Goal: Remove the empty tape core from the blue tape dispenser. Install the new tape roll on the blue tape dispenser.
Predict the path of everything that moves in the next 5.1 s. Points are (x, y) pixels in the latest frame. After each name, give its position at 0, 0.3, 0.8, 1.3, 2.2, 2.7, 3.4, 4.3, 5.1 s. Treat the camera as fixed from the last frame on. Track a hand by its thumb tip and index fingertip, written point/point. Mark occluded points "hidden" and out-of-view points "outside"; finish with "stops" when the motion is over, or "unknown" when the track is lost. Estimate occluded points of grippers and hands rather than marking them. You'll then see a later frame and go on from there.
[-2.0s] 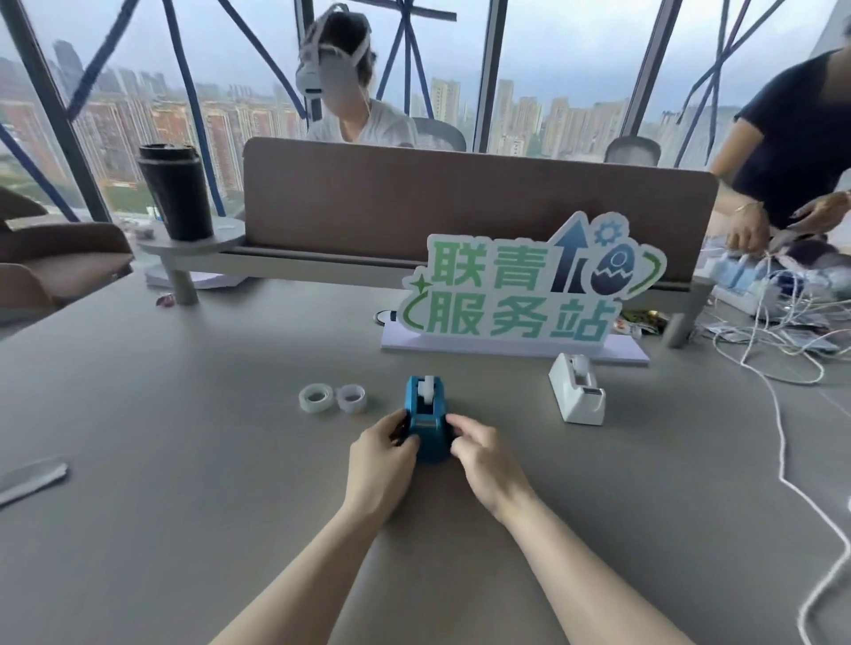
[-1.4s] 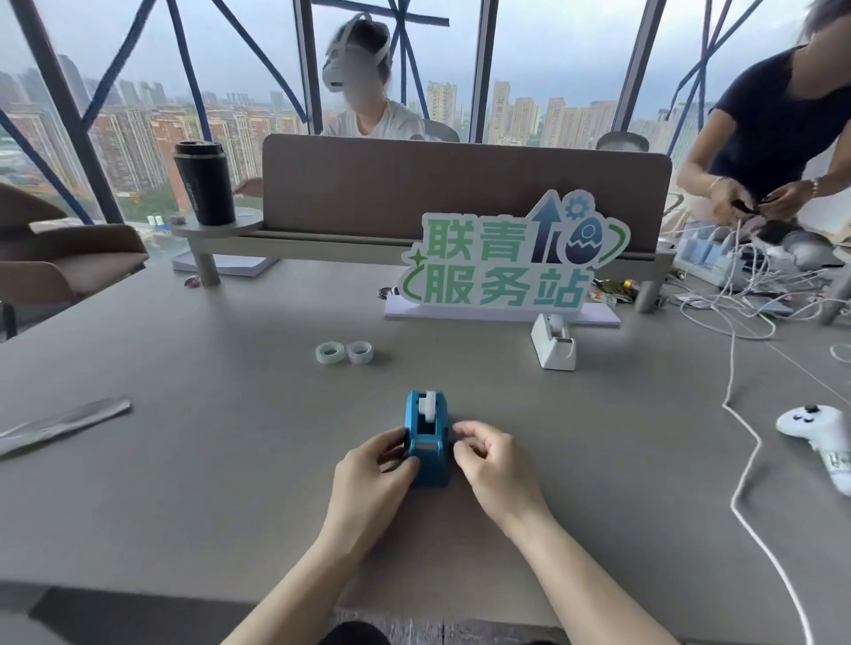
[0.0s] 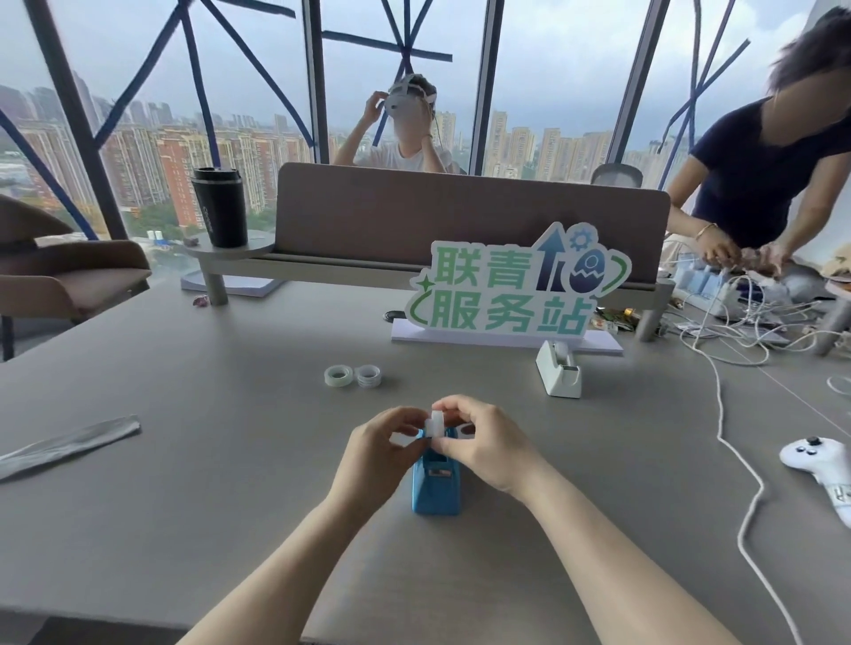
empty white tape core: (436, 424) (425, 412) (346, 435) stops
printed tape roll: (368, 376) (368, 376) (368, 376) (367, 374) (413, 368) (443, 388) (447, 402) (439, 420) (437, 430)
small white plastic spindle: (427, 427) (384, 416) (320, 401) (331, 404) (385, 382) (429, 389) hidden hidden hidden
left hand: (427, 442)/(434, 423) (384, 429)/(381, 419) (320, 411)/(315, 411) (331, 416)/(326, 412) (385, 397)/(382, 386) (426, 402)/(425, 385) (437, 410)/(447, 394) (430, 428)/(435, 418) (426, 439)/(429, 430)
right hand: (427, 439)/(430, 410) (421, 427)/(420, 407) (342, 440)/(352, 428) (366, 382)/(366, 373) (409, 382)/(408, 349) (439, 408)/(438, 371) (446, 415)/(447, 381) (436, 436)/(448, 411) (440, 451)/(450, 432)

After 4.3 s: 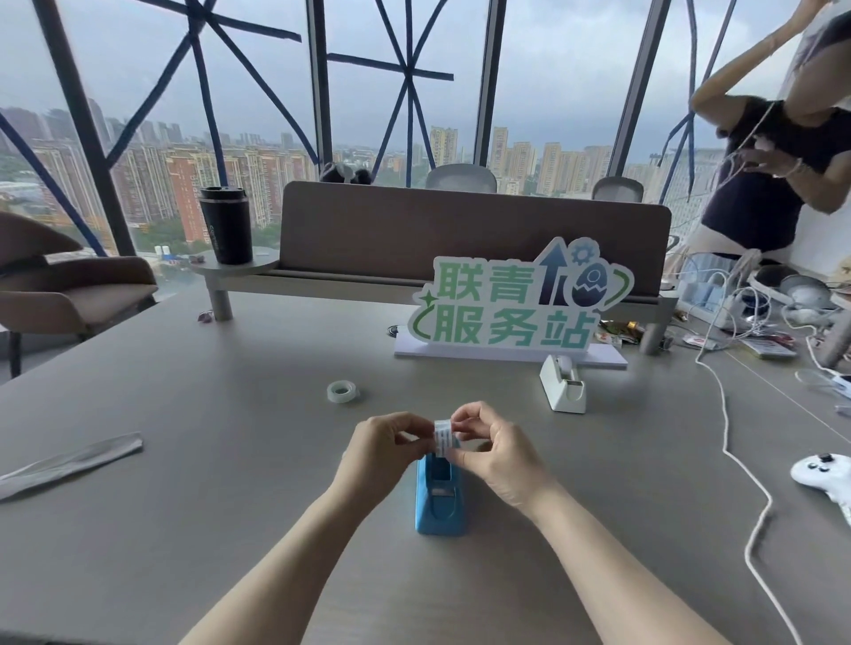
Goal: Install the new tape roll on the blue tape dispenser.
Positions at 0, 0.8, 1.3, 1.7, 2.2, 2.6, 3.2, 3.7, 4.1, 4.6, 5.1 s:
blue tape dispenser: (439, 495) (439, 495) (439, 495) (439, 495) (439, 495) (439, 493) (435, 490) (437, 489) (439, 487) (441, 416) (439, 384)
printed tape roll: (443, 438) (440, 448) (440, 443) (441, 448) (439, 451) (440, 452) (440, 455) (441, 456) (441, 452) (443, 390) (441, 363)
left hand: (434, 445)/(438, 435) (429, 457)/(432, 448) (436, 450)/(440, 432) (425, 458)/(443, 434) (406, 458)/(439, 430) (402, 467)/(437, 432) (401, 484)/(428, 443) (398, 497)/(425, 456) (412, 525)/(438, 477) (429, 453)/(430, 408) (433, 404)/(433, 376)
right hand: (440, 454)/(451, 428) (443, 469)/(454, 450) (440, 460)/(440, 430) (442, 462)/(443, 431) (443, 444)/(441, 444) (442, 451)/(446, 458) (445, 500)/(449, 507) (460, 499)/(460, 510) (457, 524)/(454, 466) (454, 446)/(456, 403) (450, 403)/(453, 370)

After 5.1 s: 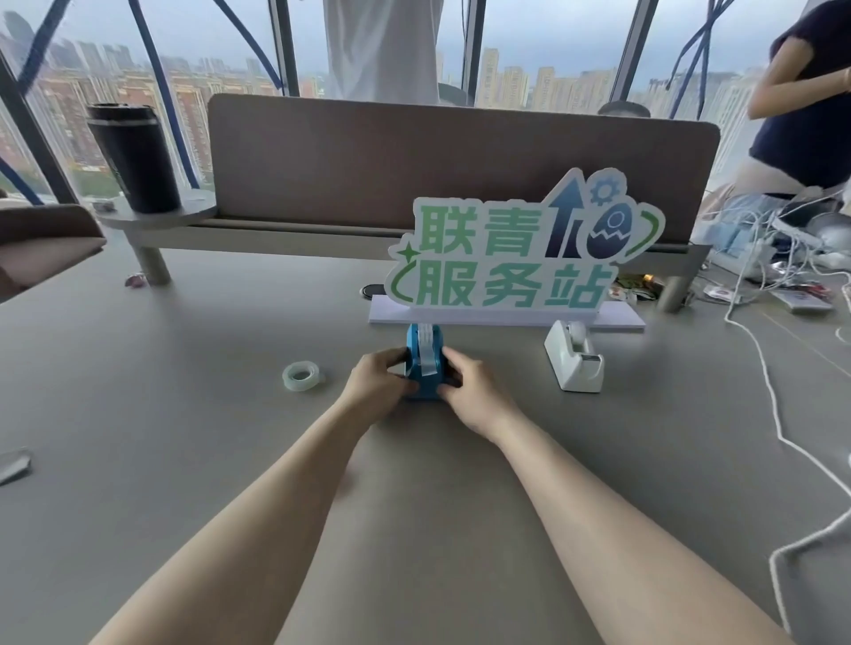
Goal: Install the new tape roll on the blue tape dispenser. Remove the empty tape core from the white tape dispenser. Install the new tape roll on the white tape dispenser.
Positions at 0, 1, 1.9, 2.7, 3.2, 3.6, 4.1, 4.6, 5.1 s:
white tape dispenser: (574, 359) (580, 357) (487, 489) (464, 518) stops
empty white tape core: (578, 332) (583, 332) (487, 448) (472, 458) (471, 450) (469, 459) (460, 452) (402, 450) (336, 508)
small white plastic spindle: hidden hidden hidden hidden (450, 452) (454, 465) (444, 463) (348, 441) (275, 435)
left hand: (416, 393)/(417, 353) (571, 387)/(572, 370) (475, 547)/(487, 477) (427, 498)/(450, 452) (442, 464)/(450, 450) (452, 474)/(454, 459) (450, 478)/(449, 455) (356, 451)/(348, 455) (280, 435)/(274, 440)
right hand: (438, 388)/(441, 345) (588, 392)/(584, 343) (500, 548)/(501, 454) (468, 485)/(459, 434) (465, 466)/(460, 437) (462, 485)/(483, 450) (453, 480)/(464, 456) (389, 469)/(393, 422) (320, 517)/(325, 472)

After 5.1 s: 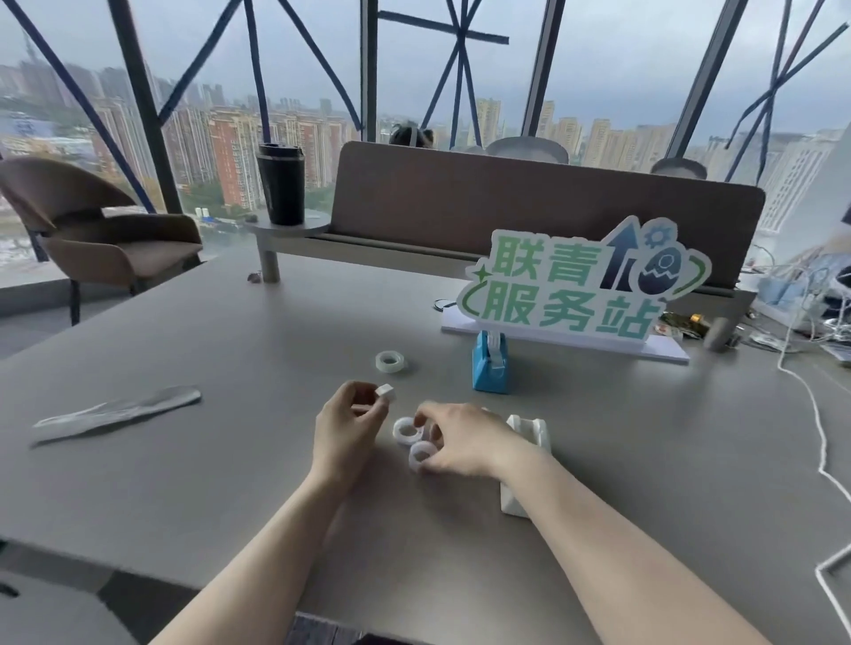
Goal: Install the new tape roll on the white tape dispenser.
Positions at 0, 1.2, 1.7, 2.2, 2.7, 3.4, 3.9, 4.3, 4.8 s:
clear greenish tape roll: (390, 360) (447, 371) (536, 393) (584, 396) (578, 404) (568, 410) (540, 408) (530, 413) (533, 415)
small white plastic spindle: (384, 392) (426, 384) (524, 394) (572, 394) (569, 402) hidden hidden hidden hidden
left hand: (389, 392)/(382, 397) (428, 392)/(424, 390) (527, 406)/(523, 390) (573, 404)/(584, 390) (570, 413)/(584, 395) (564, 424)/(565, 402) (528, 416)/(530, 401) (520, 424)/(519, 411) (522, 420)/(521, 413)
right hand: (415, 455)/(417, 426) (445, 374)/(447, 359) (541, 400)/(535, 380) (586, 411)/(584, 387) (576, 418)/(578, 389) (567, 428)/(572, 399) (541, 419)/(542, 396) (532, 423)/(537, 407) (531, 415)/(532, 403)

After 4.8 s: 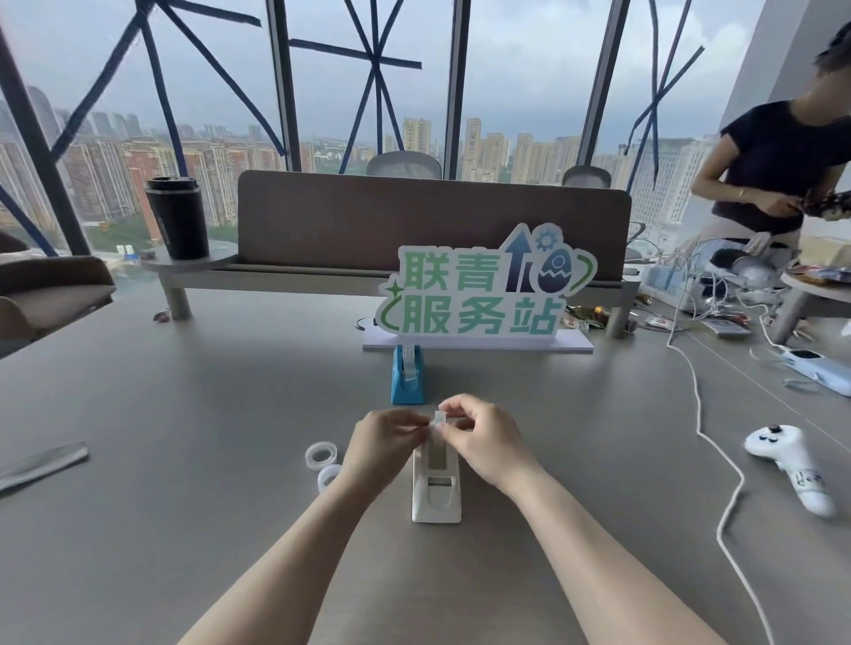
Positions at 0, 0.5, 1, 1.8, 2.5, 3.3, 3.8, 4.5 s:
white tape dispenser: (436, 481) (436, 481) (436, 481) (436, 481) (436, 481) (433, 476) (434, 476) (474, 434)
clear greenish tape roll: (440, 422) (433, 430) (437, 434) (437, 433) (436, 442) (441, 447) (440, 445) (477, 407)
left hand: (430, 428)/(430, 421) (433, 440)/(431, 425) (427, 442)/(431, 431) (429, 439)/(435, 425) (402, 469)/(430, 428) (402, 504)/(428, 465) (400, 504)/(428, 469) (468, 473)/(481, 440)
right hand: (436, 422)/(438, 410) (439, 422)/(435, 417) (456, 434)/(443, 425) (436, 436)/(438, 418) (438, 426)/(444, 436) (438, 506)/(445, 515) (453, 510)/(458, 521) (481, 468)/(491, 423)

